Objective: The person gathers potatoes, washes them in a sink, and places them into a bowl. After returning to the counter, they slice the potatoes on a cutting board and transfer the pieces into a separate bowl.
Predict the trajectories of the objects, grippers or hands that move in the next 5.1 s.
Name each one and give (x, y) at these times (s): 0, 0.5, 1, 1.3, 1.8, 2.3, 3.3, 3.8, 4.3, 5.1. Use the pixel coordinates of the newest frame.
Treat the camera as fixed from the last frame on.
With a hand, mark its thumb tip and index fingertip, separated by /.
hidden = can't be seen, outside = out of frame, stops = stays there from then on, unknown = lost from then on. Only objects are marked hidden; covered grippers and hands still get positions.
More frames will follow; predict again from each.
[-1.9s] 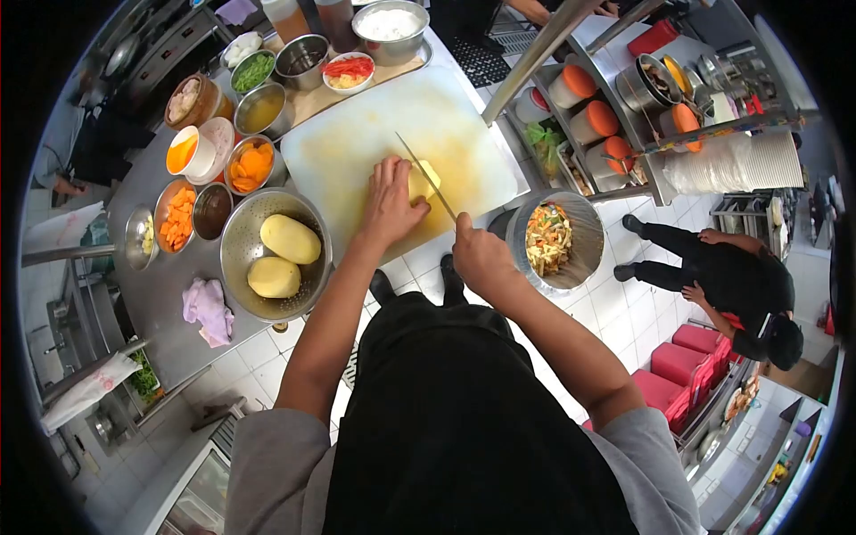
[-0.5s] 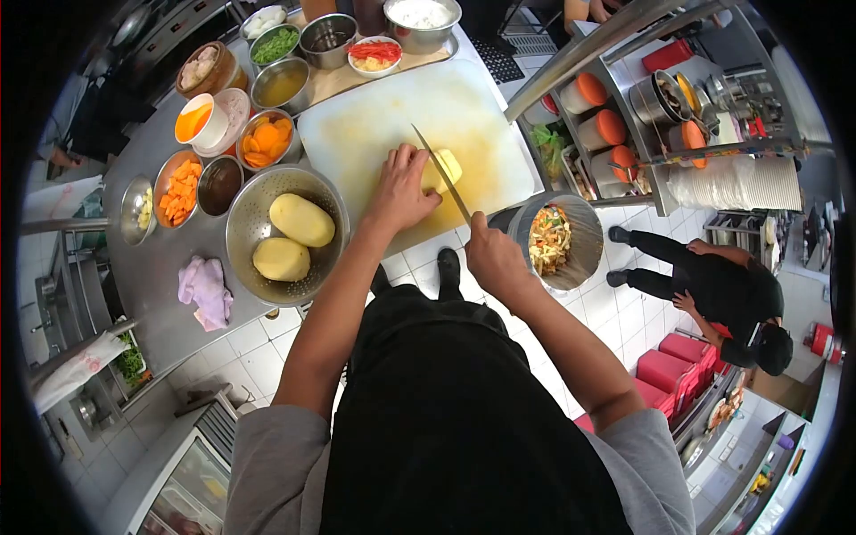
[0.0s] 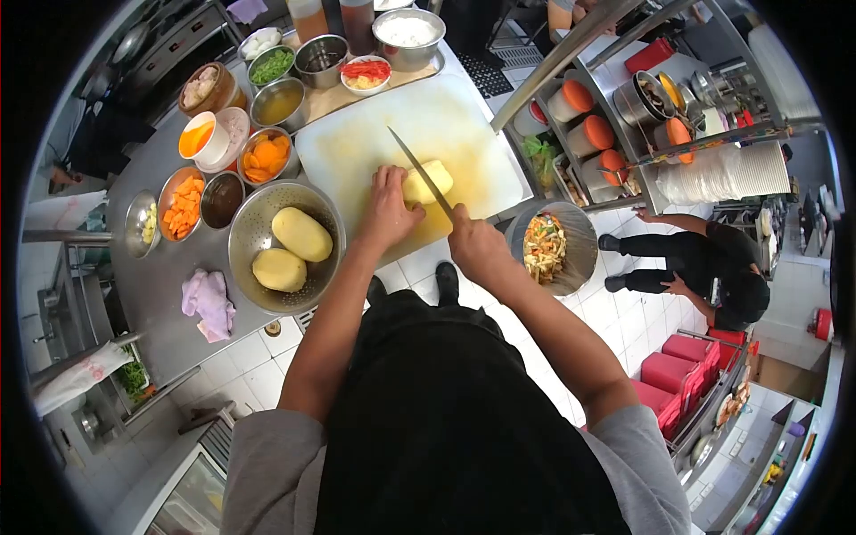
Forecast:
chef's knife with orange handle: (436, 190) (430, 198) (438, 173) (453, 141) (457, 139) (457, 139) (457, 139) (457, 139) (456, 136) (465, 182)
bunch of cut potato pieces: (425, 183) (426, 182) (425, 183) (427, 182) (425, 205) (418, 267) (111, 252) (150, 267) (160, 264) (160, 264)
small steel bowl of diced potato: (143, 225) (143, 225) (143, 225) (143, 225) (143, 225) (143, 225) (148, 222) (164, 260) (158, 266) (158, 266)
large long peeled potato: (302, 234) (302, 234) (302, 234) (302, 234) (302, 234) (302, 234) (302, 234) (302, 234) (305, 235) (427, 182)
left hand: (417, 204)/(406, 175) (418, 202)/(409, 177) (423, 207)/(404, 161) (436, 232)/(419, 212) (443, 239)/(466, 225) (394, 254)/(415, 232) (125, 252)/(126, 262) (165, 286)/(171, 283) (305, 257)/(306, 217) (429, 159)/(408, 153)
right hand: (456, 232)/(463, 220) (451, 245)/(457, 235) (459, 218)/(466, 205) (471, 168)/(481, 155) (423, 226)/(413, 204) (411, 286)/(396, 266) (132, 227)/(122, 216) (326, 237)/(311, 212) (489, 174)/(492, 148) (483, 216)/(491, 206)

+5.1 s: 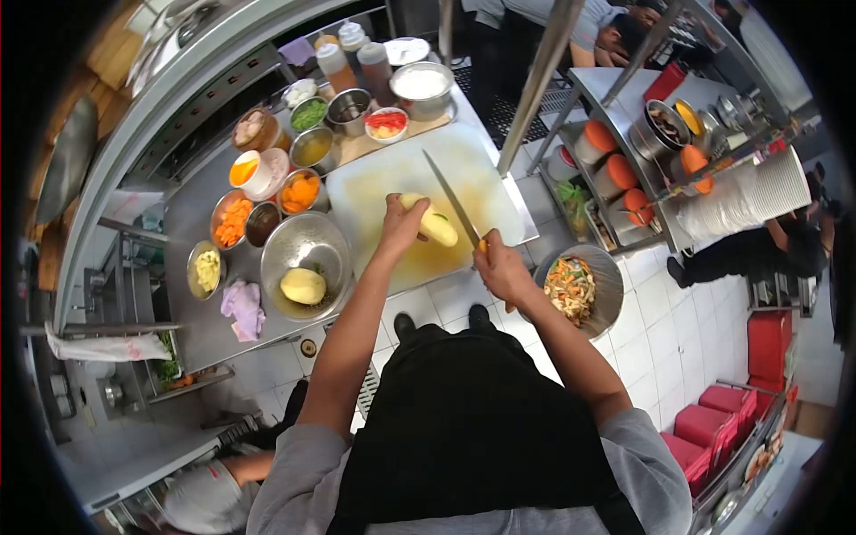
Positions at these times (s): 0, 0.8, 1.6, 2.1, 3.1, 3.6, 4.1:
chef's knife with orange handle: (465, 222) (463, 213) (487, 218) (467, 221) (439, 227) (429, 222) (419, 223)
large long peeled potato: (429, 221) (414, 227) (412, 228) (413, 223) (418, 222) (405, 227) (404, 236)
left hand: (428, 200)/(414, 195) (416, 237)/(406, 210) (408, 245)/(403, 249) (392, 352)/(381, 350) (427, 224)/(413, 236) (405, 250)/(400, 219) (408, 248)/(401, 217)
right hand: (476, 252)/(488, 243) (464, 241)/(479, 233) (493, 241)/(502, 232) (477, 246)/(485, 235) (447, 253)/(459, 245) (440, 249)/(449, 237) (432, 258)/(443, 244)

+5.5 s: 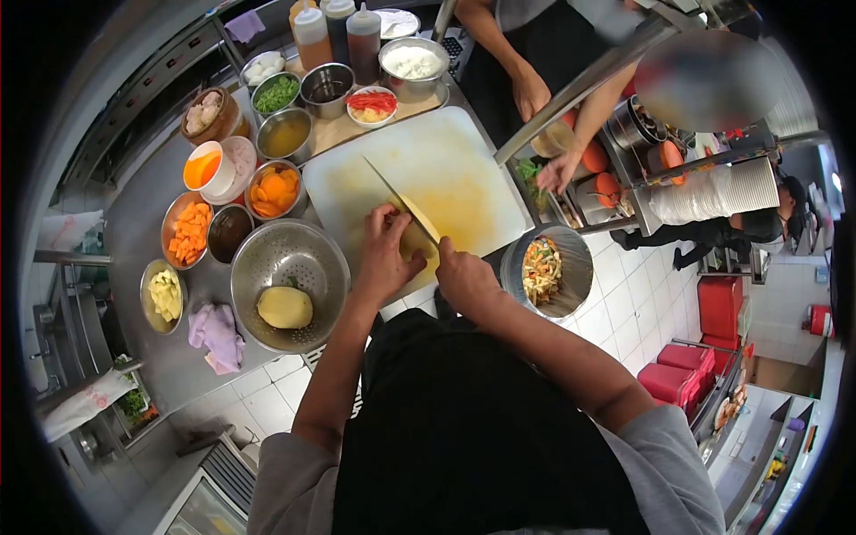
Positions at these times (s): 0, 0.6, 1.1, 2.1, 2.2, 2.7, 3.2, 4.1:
large long peeled potato: (415, 234) (413, 217) stops
left hand: (419, 253)/(412, 216) (452, 123)/(455, 104) (447, 150)/(451, 126) (436, 137)/(438, 123) (436, 133)/(439, 119) (442, 122)/(445, 103) (431, 137)/(431, 119) (408, 162)/(406, 142)

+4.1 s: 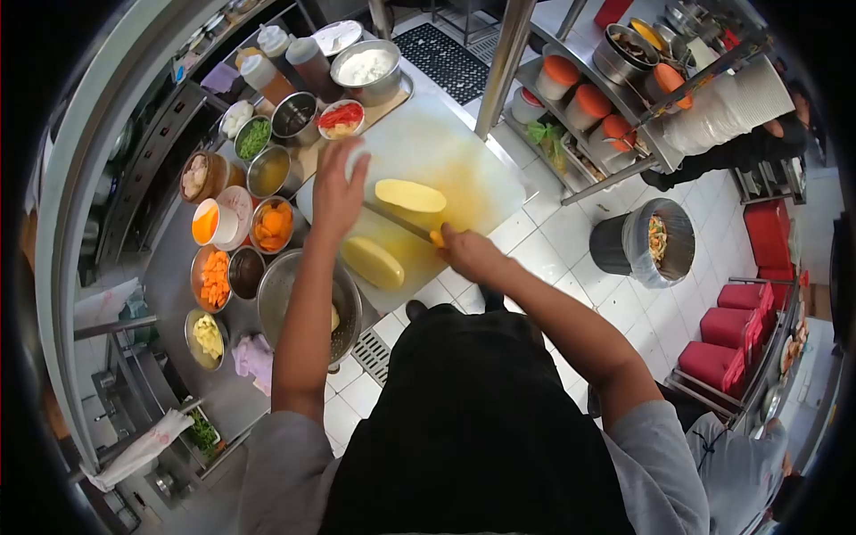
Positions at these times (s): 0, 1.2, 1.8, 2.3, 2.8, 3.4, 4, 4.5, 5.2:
chef's knife with orange handle: (412, 227) (427, 204) (434, 229) (429, 224) (440, 199) (451, 215) (421, 230) stops
large long peeled potato: (373, 262) (412, 232) stops
left hand: (372, 168)/(367, 149) (411, 253)/(398, 217) (413, 250)/(401, 216) (410, 250)/(396, 216) (437, 245)/(403, 208) (428, 246)/(391, 210) (380, 175)/(377, 162) (417, 153)/(412, 148) (416, 155)/(409, 144)
right hand: (439, 249)/(447, 233) (456, 229)/(458, 217) (475, 263)/(476, 256) (457, 253)/(462, 240) (464, 235)/(470, 223) (483, 246)/(488, 237) (457, 263)/(459, 255) stops

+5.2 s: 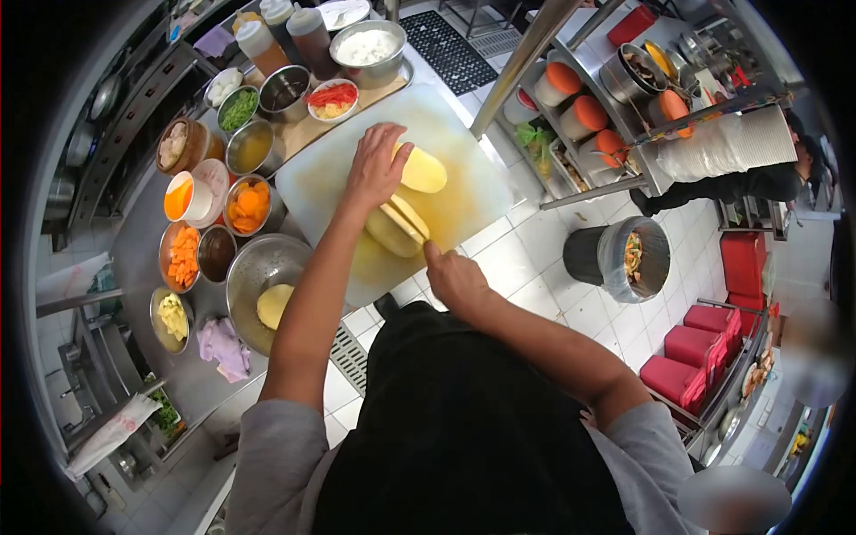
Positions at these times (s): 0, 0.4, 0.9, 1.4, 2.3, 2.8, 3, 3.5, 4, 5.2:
chef's knife with orange handle: (409, 222) (406, 220) (401, 227) (403, 229) (394, 236) (392, 237) (398, 237) (471, 222) (444, 224) (399, 208)
left hand: (408, 147)/(402, 135) (403, 137)/(400, 120) (401, 143)/(398, 126) (397, 146)/(393, 129) (390, 155)/(384, 133) (389, 161)/(380, 139) (359, 161)/(359, 132) (376, 247)/(404, 212) (400, 244)/(363, 219) (406, 234)/(388, 206)
right hand: (436, 267)/(437, 258) (432, 263)/(436, 255) (430, 268)/(433, 259) (431, 267)/(432, 258) (423, 276)/(427, 264) (422, 267)/(422, 260) (431, 262)/(433, 252) (497, 266)/(502, 257) (479, 256)/(478, 244) (430, 238)/(433, 230)

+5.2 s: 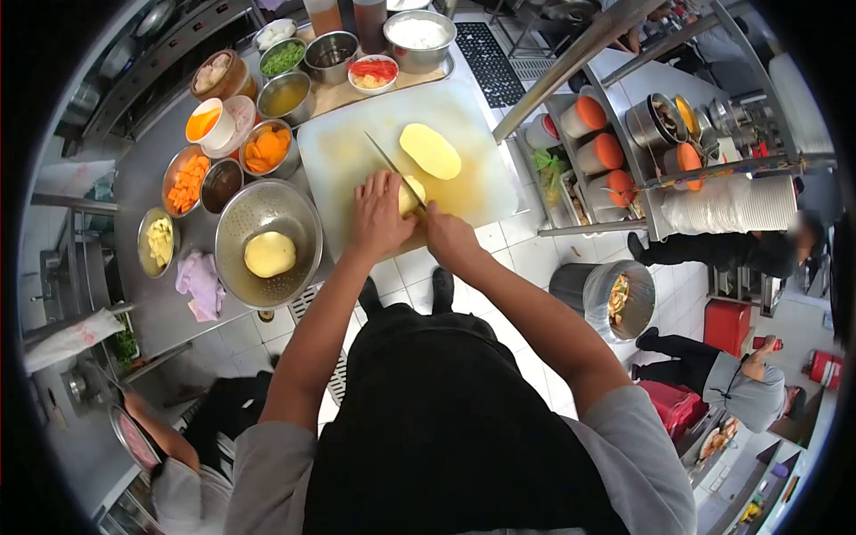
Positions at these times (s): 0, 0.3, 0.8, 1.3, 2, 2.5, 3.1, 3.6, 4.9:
chef's knife with orange handle: (409, 186) (411, 179) (405, 194) (398, 198) (395, 186) (387, 197) (387, 195) (388, 193) (380, 204)
large long peeled potato: (404, 197) (398, 199) (398, 198) (393, 200) (387, 209) stops
left hand: (409, 212)/(399, 180) (398, 214)/(388, 184) (399, 217)/(390, 186) (398, 223)/(384, 193) (385, 233)/(374, 199) (386, 235)/(374, 198) (386, 232)/(374, 199) (385, 227)/(372, 194) (378, 229)/(366, 204)
right hand: (431, 222)/(435, 215) (432, 217)/(438, 208) (426, 232)/(433, 221) (427, 239)/(431, 229) (422, 222)/(429, 211) (411, 240)/(418, 225) (415, 228)/(418, 215) (415, 232)/(422, 219) (409, 244)/(414, 229)

